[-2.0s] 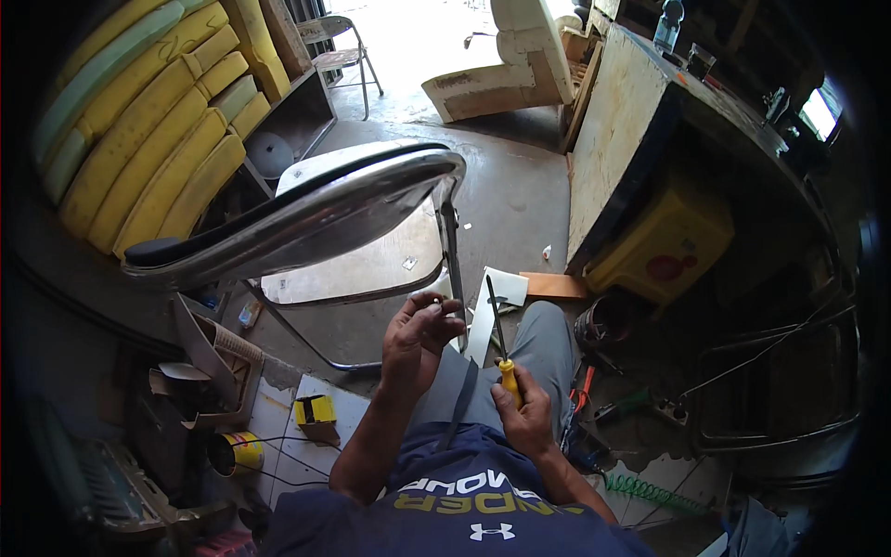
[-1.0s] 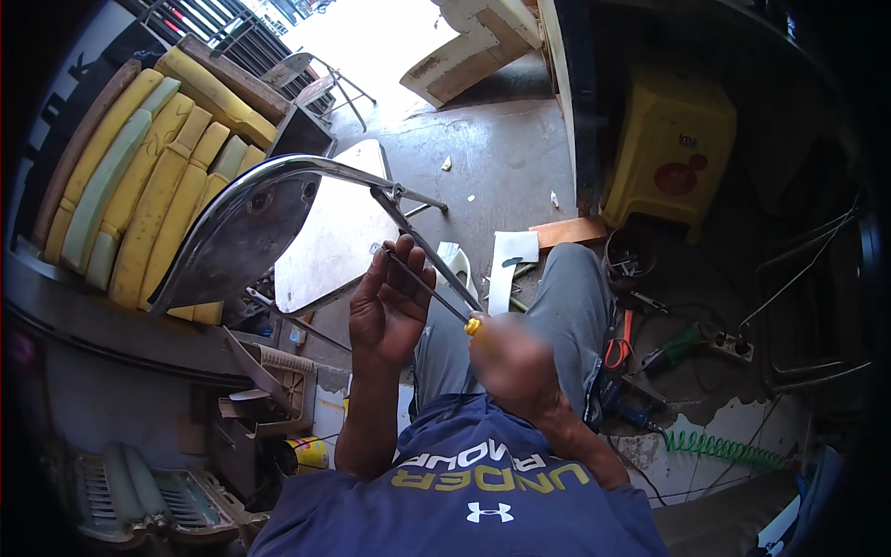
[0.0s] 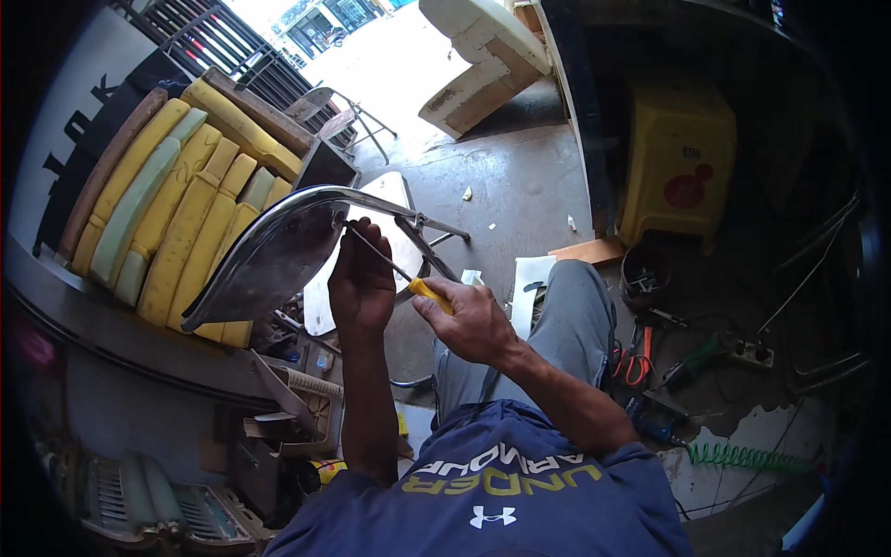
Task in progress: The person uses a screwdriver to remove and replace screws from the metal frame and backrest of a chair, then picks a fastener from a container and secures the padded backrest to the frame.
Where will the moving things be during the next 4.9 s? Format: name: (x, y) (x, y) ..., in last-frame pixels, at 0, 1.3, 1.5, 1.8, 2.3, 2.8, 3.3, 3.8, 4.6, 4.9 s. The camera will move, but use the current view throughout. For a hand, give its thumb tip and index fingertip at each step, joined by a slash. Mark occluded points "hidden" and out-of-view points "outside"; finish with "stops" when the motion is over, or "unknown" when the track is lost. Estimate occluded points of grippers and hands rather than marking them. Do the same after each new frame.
yellow-handled screwdriver: (414, 284) (418, 280) (420, 282) (418, 279) (416, 277) (433, 267) stops
left hand: (341, 242)/(349, 224) (341, 242)/(332, 230) (342, 240)/(335, 230) (343, 240)/(335, 230) (347, 244)/(337, 231) (363, 244)/(347, 233) (363, 250)/(360, 237) (386, 244)/(374, 232) (386, 238)/(383, 232) (382, 239)/(384, 235)
right hand: (418, 300)/(422, 286) (421, 296)/(425, 281) (421, 297)/(426, 280) (419, 292)/(425, 273) (415, 291)/(422, 300) (430, 287)/(441, 282) (427, 285)/(441, 279) (439, 284)/(441, 249) (441, 286)/(446, 264) (436, 283)/(439, 260)

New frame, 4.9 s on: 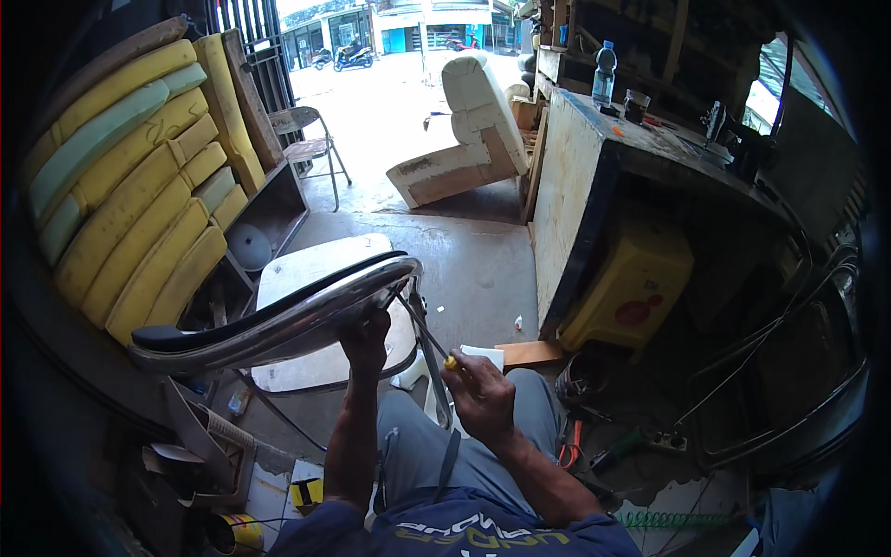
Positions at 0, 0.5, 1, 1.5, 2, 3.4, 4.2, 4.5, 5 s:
yellow-handled screwdriver: (450, 361) (467, 361) (469, 358) (469, 363) (456, 359) (465, 357) (469, 353) (472, 328) (474, 347)
left hand: (376, 309)/(375, 304) (371, 305)/(373, 303) (378, 313)/(362, 291) (381, 313)/(363, 287) (372, 311)/(376, 303) (393, 308)/(375, 287) (373, 298)/(366, 301) stops
right hand: (444, 373)/(453, 351) (463, 372)/(466, 361) (467, 369)/(464, 358) (459, 362)/(453, 349) (439, 357)/(436, 333) (443, 340)/(441, 338) (433, 330)/(434, 315) (438, 318)/(435, 301) (430, 321)/(427, 310)

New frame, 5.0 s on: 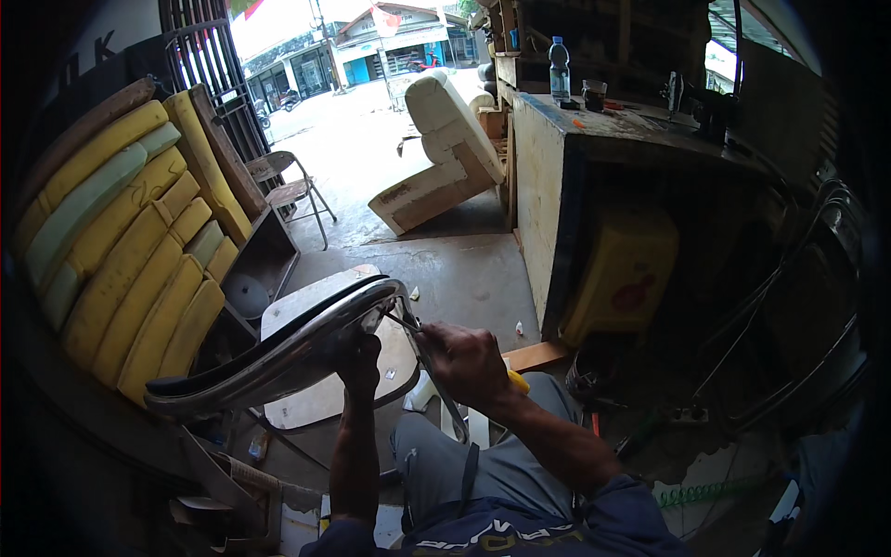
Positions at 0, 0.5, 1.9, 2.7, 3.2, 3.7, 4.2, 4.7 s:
left hand: (368, 332)/(366, 336) (371, 334)/(354, 319) (380, 329)/(376, 326) (382, 331)/(375, 320) (381, 329)/(377, 316) (382, 333)/(380, 318) (382, 332)/(378, 318) (375, 327)/(376, 325)
right hand: (424, 339)/(420, 329) (407, 328)/(407, 323) (407, 320)/(409, 324) (400, 313)/(413, 318) (396, 316)/(407, 311) (395, 316)/(412, 319) (396, 306)/(403, 313) (445, 345)/(443, 358)

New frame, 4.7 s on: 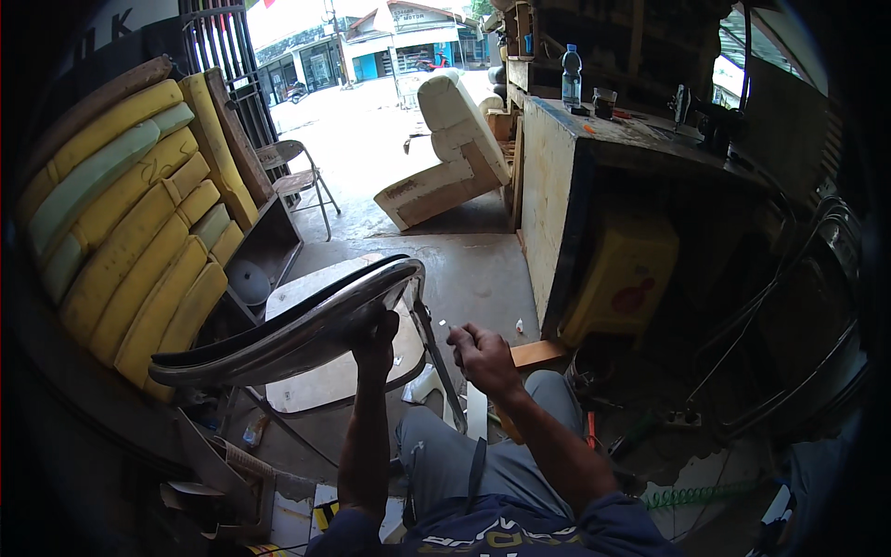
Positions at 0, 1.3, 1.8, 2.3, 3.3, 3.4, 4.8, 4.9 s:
yellow-handled screwdriver: hidden (465, 363) (475, 362) (479, 358) (486, 342) (486, 344) (480, 351) (481, 352)
left hand: (387, 312)/(388, 310) (376, 325)/(355, 310) (379, 321)/(368, 305) (380, 322)/(373, 314) (384, 324)/(379, 320) (386, 325)/(381, 322) (378, 320)/(374, 311) (381, 318)/(374, 309)
right hand: (456, 332)/(453, 346) (472, 385)/(478, 355) (477, 383)/(482, 353) (492, 377)/(490, 352) (499, 365)/(505, 331) (499, 366)/(501, 336) (496, 365)/(492, 352) (498, 360)/(486, 357)

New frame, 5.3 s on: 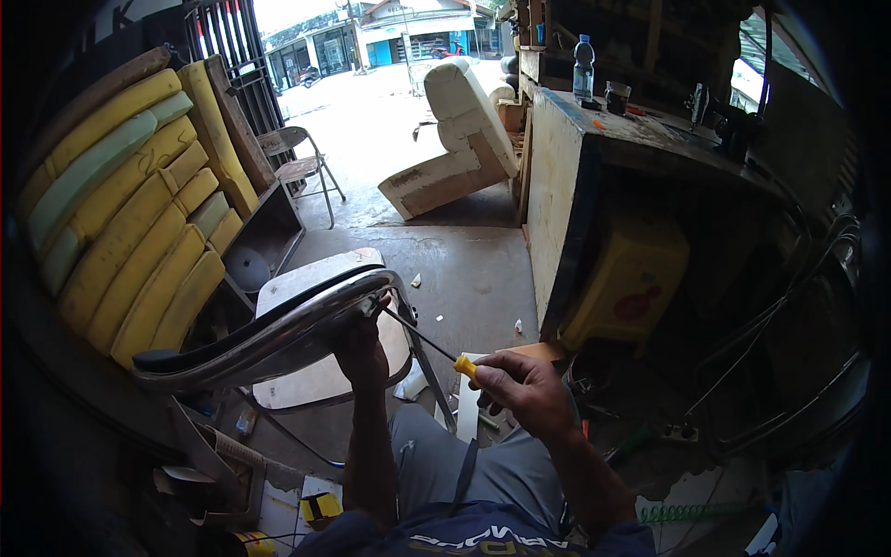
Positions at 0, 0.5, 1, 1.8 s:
yellow-handled screwdriver: (461, 363) (465, 360) (459, 345) hidden
left hand: (349, 326)/(347, 306) (365, 321)/(354, 303) (368, 327)/(361, 312) (359, 329)/(352, 300)
right hand: (478, 374)/(471, 369) (463, 379)/(478, 356) (446, 345)/(462, 344) (395, 326)/(398, 317)

